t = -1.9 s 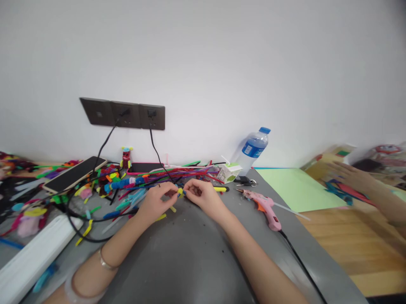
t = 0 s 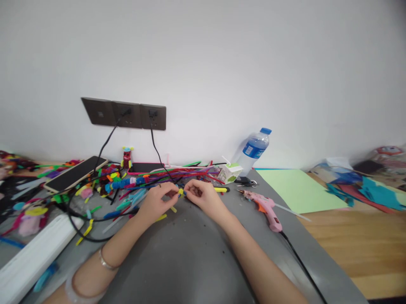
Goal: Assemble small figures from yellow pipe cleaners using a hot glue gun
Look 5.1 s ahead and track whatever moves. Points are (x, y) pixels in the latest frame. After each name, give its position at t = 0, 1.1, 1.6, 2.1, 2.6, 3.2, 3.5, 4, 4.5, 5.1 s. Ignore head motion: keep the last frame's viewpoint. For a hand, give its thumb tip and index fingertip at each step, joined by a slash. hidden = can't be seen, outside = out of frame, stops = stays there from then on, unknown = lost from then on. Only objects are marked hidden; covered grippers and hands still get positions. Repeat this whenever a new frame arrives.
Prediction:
left hand: (175, 193)/(179, 195) (177, 184)/(176, 188) (179, 188)/(177, 190) (181, 191)/(179, 187) (180, 192)/(178, 188) (179, 193)/(178, 188) (180, 193)/(179, 187) (178, 187)/(179, 184) (179, 189)/(178, 187) (182, 196)/(178, 193)

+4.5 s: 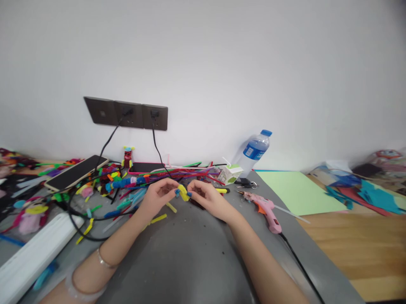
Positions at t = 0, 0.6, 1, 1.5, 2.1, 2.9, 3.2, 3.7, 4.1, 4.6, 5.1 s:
yellow pipe cleaner figure: (183, 193) (186, 196) (182, 187) (179, 184) (179, 184) (177, 182) (178, 183) (180, 185) (184, 192) (184, 190) (177, 182)
pink hot glue gun: (265, 209) (265, 209) (265, 209) (265, 209) (275, 204) (216, 175) (214, 175) (210, 178) (208, 179) (208, 178) (204, 182)
left hand: (179, 190)/(179, 188) (182, 196)/(179, 194) (177, 187)/(174, 185) (175, 184)/(171, 182) (175, 185)/(172, 183) (173, 181)/(170, 181) (174, 183)/(171, 182) (175, 184)/(172, 183) (181, 190)/(178, 189) (181, 189)/(178, 188) (173, 182)/(170, 181)
right hand: (187, 192)/(188, 196) (190, 195)/(192, 198) (208, 172)/(208, 182) (265, 215)/(276, 232) (271, 209)/(276, 221) (210, 179)/(208, 183) (219, 176)/(206, 184) (201, 187)/(200, 183) (196, 190)/(195, 186) (201, 186)/(199, 188) (206, 187)/(202, 197)

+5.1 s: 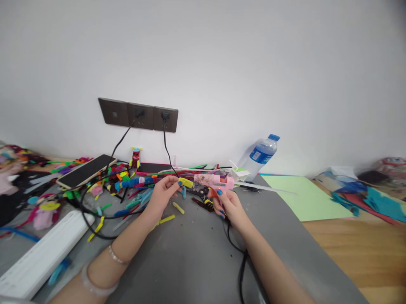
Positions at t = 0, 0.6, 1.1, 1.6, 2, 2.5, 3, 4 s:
right hand: (217, 189)/(211, 199) (213, 191)/(210, 203) (212, 191)/(212, 203) (211, 192)/(213, 205) (212, 192)/(216, 204) (213, 190)/(217, 203) (214, 191)/(220, 205) (215, 188)/(216, 196)

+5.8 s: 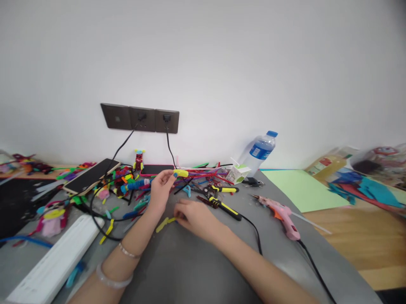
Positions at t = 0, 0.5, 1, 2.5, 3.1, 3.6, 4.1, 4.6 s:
yellow pipe cleaner figure: (181, 173) (188, 178) (195, 186) stops
short yellow pipe cleaner piece: (173, 220) (201, 181) (200, 181) (197, 189) stops
left hand: (178, 174)/(175, 173) (184, 179)/(181, 178) (192, 185)/(189, 185) stops
right hand: (181, 218)/(176, 219) (201, 186)/(203, 187) (202, 182)/(202, 184) (199, 186)/(200, 187) stops

